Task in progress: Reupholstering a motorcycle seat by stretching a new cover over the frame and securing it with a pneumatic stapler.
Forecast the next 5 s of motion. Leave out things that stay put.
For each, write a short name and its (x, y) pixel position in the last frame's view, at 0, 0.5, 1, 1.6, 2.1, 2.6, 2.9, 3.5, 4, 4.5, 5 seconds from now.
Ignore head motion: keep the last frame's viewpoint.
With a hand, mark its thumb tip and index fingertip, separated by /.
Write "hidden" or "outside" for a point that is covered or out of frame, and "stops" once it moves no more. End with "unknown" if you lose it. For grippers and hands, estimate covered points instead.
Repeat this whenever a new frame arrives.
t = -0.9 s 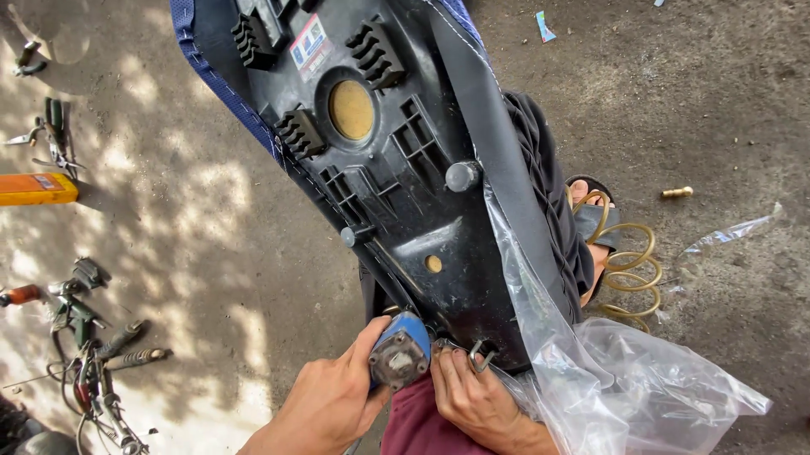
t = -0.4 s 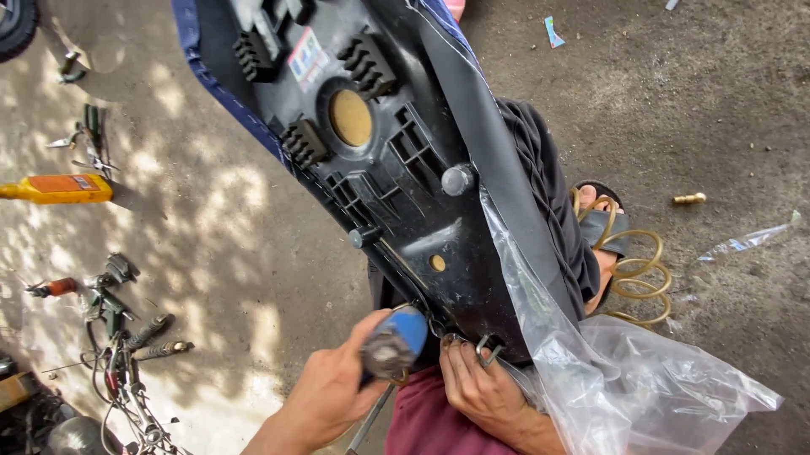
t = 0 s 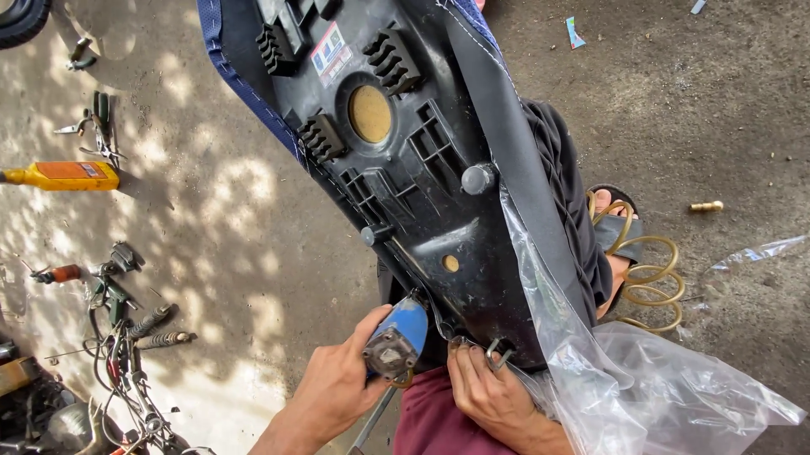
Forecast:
motorcycle seat with blue and black cover: (402, 172) (401, 178) (403, 173) (429, 171) (438, 170) (420, 174) (415, 176) (416, 170) (409, 177) (429, 176) (434, 176)
blue pneumatic stapler: (396, 341) (361, 330) (394, 318) (341, 384) (372, 400) (418, 425) (414, 427) (456, 407) (453, 410) (374, 445) (409, 437)
left hand: (399, 371)/(387, 305) (371, 356)/(358, 299) (388, 351)/(385, 288) (358, 412)/(348, 357) (382, 425)/(372, 360) (419, 449)/(423, 380) (410, 453)/(411, 383) (464, 437)/(437, 368) (463, 441)/(441, 367) outside/(373, 399) outside/(409, 390)
right hand: (463, 358)/(459, 349) (466, 361)/(460, 347) (466, 356)/(464, 347) (453, 362)/(454, 360) (461, 368)/(456, 365) (465, 411)/(470, 406) (469, 412)/(471, 407) (466, 410)/(470, 387) (483, 403)/(484, 388) (432, 447)/(433, 426) (446, 454)/(443, 429)

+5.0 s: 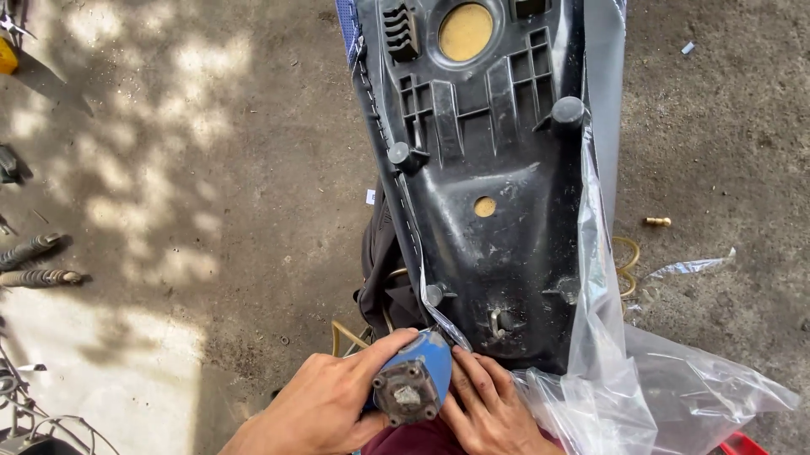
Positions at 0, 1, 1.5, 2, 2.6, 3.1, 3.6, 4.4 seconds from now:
motorcycle seat with blue and black cover: (475, 114) (483, 121) (485, 127) (509, 115) (511, 106) (431, 116) (354, 120) (454, 159)
blue pneumatic stapler: (414, 377) (375, 402) (384, 388) (268, 265) (285, 270) stops
left hand: (393, 409)/(412, 331) (365, 436)/(379, 360) (387, 395)/(417, 353) (264, 244)/(267, 248) (285, 276)/(284, 271) (426, 330)/(436, 316) (249, 336)/(246, 302) (322, 196)/(205, 93)
right hand: (438, 403)/(434, 378) (564, 237)/(605, 183) (557, 245)/(603, 195) (553, 250)/(599, 206) (534, 254)/(585, 213) (535, 261)/(549, 209) (463, 159)/(461, 130) (562, 110)/outside

